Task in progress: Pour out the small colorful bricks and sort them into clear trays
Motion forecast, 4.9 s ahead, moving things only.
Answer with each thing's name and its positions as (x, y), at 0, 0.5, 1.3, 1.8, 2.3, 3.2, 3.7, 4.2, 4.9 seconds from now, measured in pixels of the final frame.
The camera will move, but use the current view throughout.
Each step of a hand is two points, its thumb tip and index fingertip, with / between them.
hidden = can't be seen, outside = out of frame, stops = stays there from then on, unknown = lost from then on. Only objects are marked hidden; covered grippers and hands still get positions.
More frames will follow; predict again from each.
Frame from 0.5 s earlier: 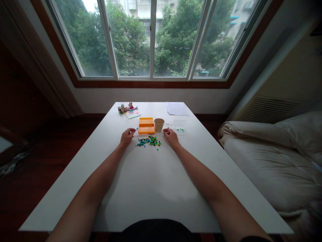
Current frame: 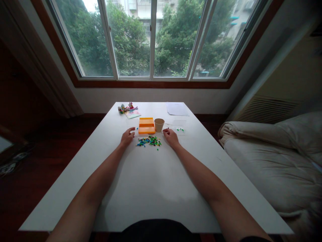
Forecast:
left hand: (135, 133)/(136, 129) (135, 134)/(136, 130) (135, 134)/(137, 129) (139, 137)/(139, 137) (140, 141)/(139, 140) (139, 139)/(140, 139) (138, 138)/(140, 138) (138, 139)/(140, 139) (140, 141)/(142, 140)
right hand: (165, 132)/(163, 132) (165, 132)/(163, 132) (164, 133)/(163, 133) (164, 133)/(162, 133) (164, 133)/(162, 133) (164, 133)/(162, 133) (164, 133)/(162, 133) (163, 133)/(161, 133) (160, 135)/(158, 136)

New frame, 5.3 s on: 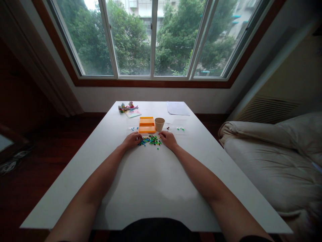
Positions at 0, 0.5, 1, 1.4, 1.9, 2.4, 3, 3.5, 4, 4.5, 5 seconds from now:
small light blue brick: hidden hidden (140, 138) (137, 132) (135, 130) (131, 128) stops
small dark red brick: hidden hidden hidden hidden hidden hidden hidden (159, 141) (159, 140) (161, 137) (165, 131)
left hand: (140, 141)/(143, 140) (140, 140)/(142, 140) (141, 138)/(141, 139) (138, 134)/(139, 134) (135, 131)/(136, 131) (130, 130)/(132, 128) (130, 129)/(130, 124) (133, 132)/(136, 129) (137, 135)/(140, 135) stops
right hand: (161, 135)/(159, 136) (161, 135)/(159, 136) (161, 135)/(159, 135) (161, 135)/(159, 136) (161, 135)/(159, 136) (161, 135)/(159, 136) (161, 135)/(159, 136) (163, 142)/(160, 142) (162, 142)/(161, 141) (162, 137)/(162, 138) (166, 130)/(168, 132)

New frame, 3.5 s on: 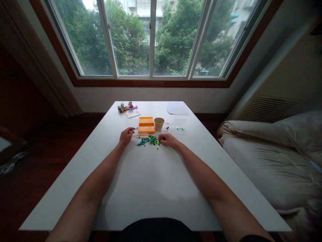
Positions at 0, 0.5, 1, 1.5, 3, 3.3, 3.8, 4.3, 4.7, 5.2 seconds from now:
small dark red brick: (159, 141) (159, 139) (161, 136) (165, 130) (168, 129) stops
left hand: (133, 132)/(135, 129) (137, 135)/(140, 134) (137, 135)/(140, 134) (137, 135)/(140, 135) (137, 143)/(138, 143) (138, 145)/(139, 144) (137, 141)/(138, 141) (138, 140)/(138, 140) (138, 141)/(139, 140) (138, 134)/(138, 133)
right hand: (162, 141)/(160, 142) (162, 141)/(160, 140) (162, 137)/(162, 137) (165, 130)/(167, 131) (172, 129)/(170, 128) (169, 130)/(168, 130) (167, 132)/(165, 132) stops

